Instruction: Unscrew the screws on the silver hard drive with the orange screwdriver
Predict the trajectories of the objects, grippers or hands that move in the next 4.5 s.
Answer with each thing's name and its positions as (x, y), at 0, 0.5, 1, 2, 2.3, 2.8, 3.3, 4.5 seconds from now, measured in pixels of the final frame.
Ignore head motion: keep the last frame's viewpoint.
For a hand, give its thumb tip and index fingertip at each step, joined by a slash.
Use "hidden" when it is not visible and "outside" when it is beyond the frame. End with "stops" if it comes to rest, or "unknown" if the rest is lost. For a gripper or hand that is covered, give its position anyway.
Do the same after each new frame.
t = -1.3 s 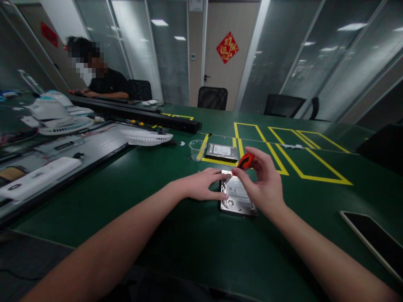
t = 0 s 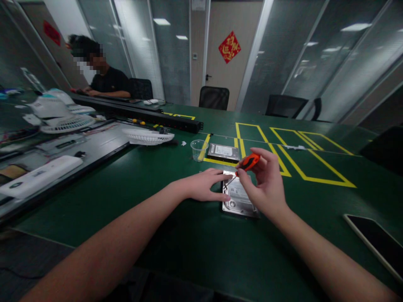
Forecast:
orange and black screwdriver: (246, 165) (247, 164) (246, 164) (245, 164) (246, 164) (249, 164) (248, 163) (240, 201)
left hand: (231, 201)/(233, 176) (231, 202)/(233, 177) (231, 202)/(233, 178) (231, 201)/(235, 178) (231, 197)/(233, 172) (200, 164)/(198, 165) (199, 171)/(200, 172) (212, 174)/(212, 178)
right hand: (238, 171)/(247, 149) (239, 170)/(246, 147) (238, 170)/(246, 145) (236, 172)/(243, 145) (238, 171)/(246, 143) (238, 169)/(244, 145) (239, 168)/(244, 143) (237, 227)/(226, 190)

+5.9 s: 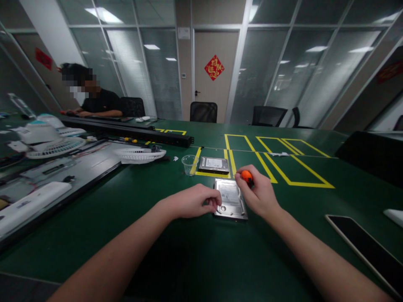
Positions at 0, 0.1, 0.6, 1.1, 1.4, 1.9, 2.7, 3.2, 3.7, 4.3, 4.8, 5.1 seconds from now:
orange and black screwdriver: (246, 178) (246, 178) (244, 180) (243, 181) (243, 181) (243, 181) (246, 179) (230, 191) (229, 192) (226, 183) stops
left hand: (213, 211)/(218, 212) (215, 214)/(219, 214) (212, 213)/(218, 215) (212, 212)/(218, 215) (210, 212)/(218, 215) (210, 212)/(219, 215) (212, 203)/(217, 201) (212, 220)/(218, 207) (213, 220)/(218, 206) stops
right hand: (235, 176)/(237, 179) (234, 176)/(237, 179) (232, 178)/(235, 181) (231, 179)/(233, 182) (231, 179)/(234, 182) (231, 180)/(233, 183) (248, 172)/(240, 174) (229, 183)/(228, 190) (224, 186)/(224, 191) (218, 185)/(220, 172) (218, 186)/(227, 170) (221, 185)/(222, 165)

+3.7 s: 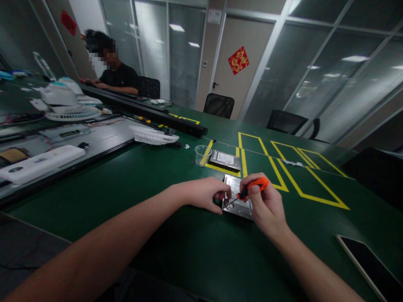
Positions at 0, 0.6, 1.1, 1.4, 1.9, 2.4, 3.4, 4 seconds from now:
orange and black screwdriver: (248, 190) (244, 180) (244, 179) (241, 179) (239, 179) (239, 180) (244, 182) (243, 182)
right hand: (247, 183)/(241, 188) (234, 181)/(239, 168) (234, 181)/(247, 167) (239, 181)/(243, 161) (230, 186)/(247, 171) (230, 187)/(245, 172) (236, 186)/(245, 167) (236, 187)/(243, 163)

